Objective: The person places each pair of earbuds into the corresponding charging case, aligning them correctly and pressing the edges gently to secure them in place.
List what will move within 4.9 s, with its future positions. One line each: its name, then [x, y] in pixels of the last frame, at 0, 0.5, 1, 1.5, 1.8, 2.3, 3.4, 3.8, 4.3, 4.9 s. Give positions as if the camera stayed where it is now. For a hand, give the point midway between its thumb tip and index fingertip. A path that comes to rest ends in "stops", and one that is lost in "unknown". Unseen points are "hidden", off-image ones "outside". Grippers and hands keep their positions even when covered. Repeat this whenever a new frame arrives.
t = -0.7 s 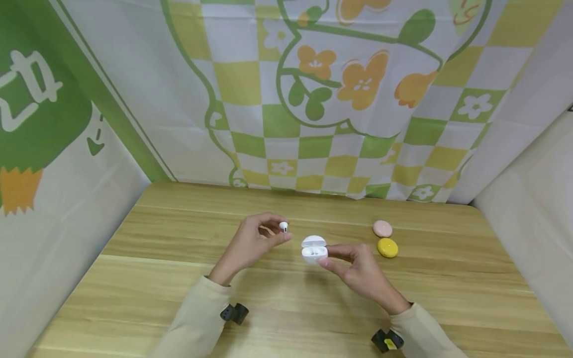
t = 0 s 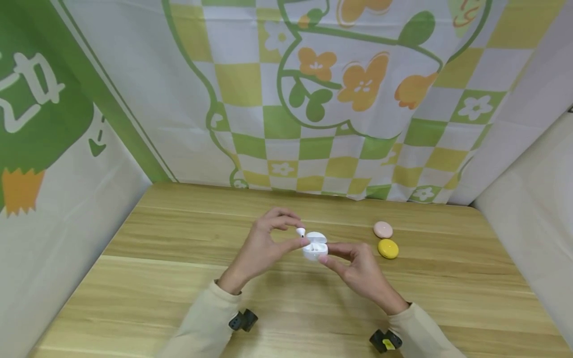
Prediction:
white earbud: [301, 233] [309, 239] [309, 240] [311, 241] stops
white earbud: hidden hidden hidden hidden hidden hidden [256, 242] [262, 235] [272, 231] [282, 229]
left hand: [299, 235] [308, 241] [308, 243] [303, 239] [302, 236] [277, 224] [252, 243] [258, 235] [269, 232] [280, 232]

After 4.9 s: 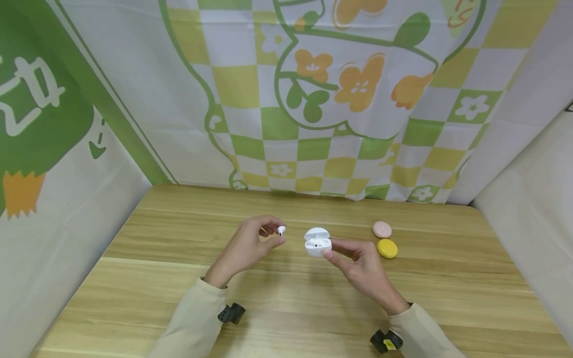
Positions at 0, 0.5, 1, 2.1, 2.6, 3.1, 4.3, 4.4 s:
white earbud: [281, 230] [296, 230] [314, 236] [320, 242] [319, 243] hidden hidden hidden
left hand: [278, 232] [293, 233] [310, 239] [308, 229] [301, 230] [302, 235] [304, 243] [304, 244]

